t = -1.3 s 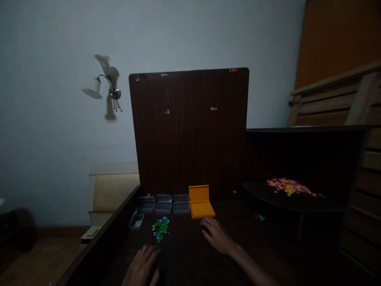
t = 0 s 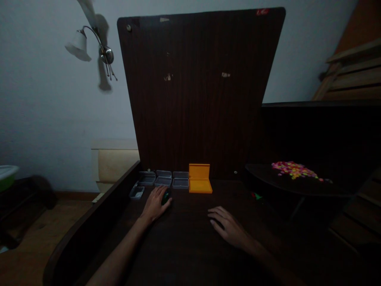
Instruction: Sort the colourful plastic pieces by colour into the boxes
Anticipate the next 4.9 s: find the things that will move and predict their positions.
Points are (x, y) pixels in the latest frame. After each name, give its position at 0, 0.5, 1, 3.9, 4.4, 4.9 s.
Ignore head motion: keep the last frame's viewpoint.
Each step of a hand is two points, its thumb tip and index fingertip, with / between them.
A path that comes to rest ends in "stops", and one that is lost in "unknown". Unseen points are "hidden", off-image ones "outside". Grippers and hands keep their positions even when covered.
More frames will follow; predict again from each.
left hand: (170, 199)/(169, 188) (189, 226)/(191, 210) (189, 227)/(192, 210) (191, 232)/(191, 212) (191, 229)/(194, 210) (192, 228)/(194, 209)
right hand: (212, 221)/(206, 218) (206, 229)/(201, 214) (204, 229)/(198, 214) (207, 232)/(201, 217) (204, 228)/(199, 211) (204, 228)/(199, 212)

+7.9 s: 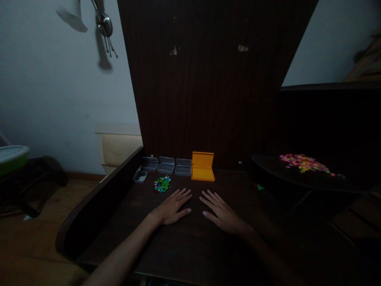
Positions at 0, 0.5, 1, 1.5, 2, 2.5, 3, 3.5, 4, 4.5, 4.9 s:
pile of green and blue plastic pieces: (162, 184) (162, 184) (162, 184) (162, 184) (164, 185) (165, 184) (166, 184) (167, 184) (172, 188) (186, 200) (196, 210)
left hand: (191, 212)/(194, 196) (190, 212)/(194, 196) (191, 213)/(194, 196) (185, 208)/(189, 194) (169, 191)/(167, 177) (170, 189)/(168, 176) (171, 188)/(170, 176) (172, 187)/(171, 176) (177, 190)/(177, 180) (193, 205)/(195, 191) (203, 218)/(206, 201)

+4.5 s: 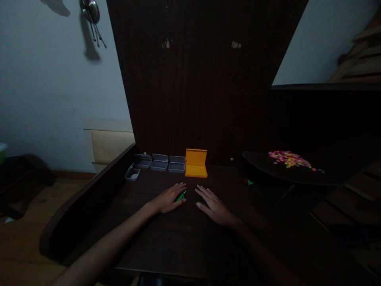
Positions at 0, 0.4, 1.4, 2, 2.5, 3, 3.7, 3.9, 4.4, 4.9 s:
pile of green and blue plastic pieces: (179, 196) (189, 206) (186, 204) (186, 204) (186, 204) (188, 204) (190, 209) (190, 209) (189, 209) (186, 205)
left hand: (186, 201)/(188, 188) (195, 213)/(198, 197) (167, 175)/(181, 180) (180, 191)/(187, 192) (182, 192)/(182, 186) (183, 199)/(186, 187) (196, 226)/(200, 199) (195, 226)/(200, 199) (198, 227)/(203, 201) (162, 174)/(176, 175)
right hand: (197, 205)/(194, 190) (200, 199)/(196, 188) (210, 181)/(198, 183) (211, 184)/(197, 187) (210, 184)/(196, 188) (211, 185)/(197, 187) stops

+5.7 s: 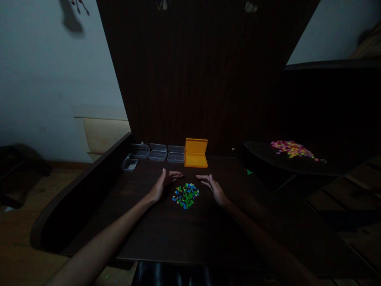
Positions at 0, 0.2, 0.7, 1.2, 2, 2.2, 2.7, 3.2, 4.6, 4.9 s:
pile of green and blue plastic pieces: (186, 195) (186, 195) (188, 197) (188, 199) (189, 203) (189, 203) (188, 199) stops
orange hinged plastic box: (196, 153) (196, 153) (196, 153) (195, 153) (197, 160) (197, 161) (198, 162) (198, 162) (198, 169) (198, 168)
left hand: (164, 168)/(182, 175) (175, 181)/(185, 179) (193, 213)/(198, 187) (196, 215)/(201, 191) (196, 221)/(202, 197) (196, 220)/(202, 196) (188, 188)/(192, 178) (184, 181)/(190, 177) (183, 181)/(190, 181) (183, 181)/(189, 180)
right hand: (211, 175)/(197, 178) (211, 175)/(197, 179) (212, 172)/(202, 174) (200, 171)/(198, 163) (203, 182)/(200, 174) (203, 184)/(200, 176) (210, 156)/(209, 154) (207, 155)/(205, 155) (207, 161)/(206, 161) (207, 161)/(205, 161)

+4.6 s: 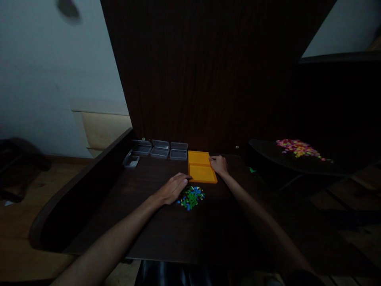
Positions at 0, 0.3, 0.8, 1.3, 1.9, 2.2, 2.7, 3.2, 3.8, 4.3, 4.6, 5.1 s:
pile of green and blue plastic pieces: (192, 198) (192, 198) (192, 198) (192, 198) (195, 198) (197, 201) (198, 203) (196, 200) stops
left hand: (187, 179)/(193, 179) (186, 179)/(193, 178) (184, 176)/(192, 176) (186, 204)/(189, 187) (199, 209)/(200, 187) (204, 212)/(207, 191) (207, 225)/(214, 198) (187, 173)/(182, 181) (188, 192)/(190, 189) (189, 195)/(191, 193) stops
right hand: (210, 159)/(208, 159) (210, 159)/(208, 158) (209, 157)/(208, 158) (217, 166)/(214, 168) (214, 171)/(212, 173) (212, 172)/(210, 174) (213, 171)/(211, 174) (214, 173)/(212, 175) (203, 198)/(202, 198) (204, 199)/(203, 199) (204, 194)/(204, 195) (207, 170)/(207, 172)

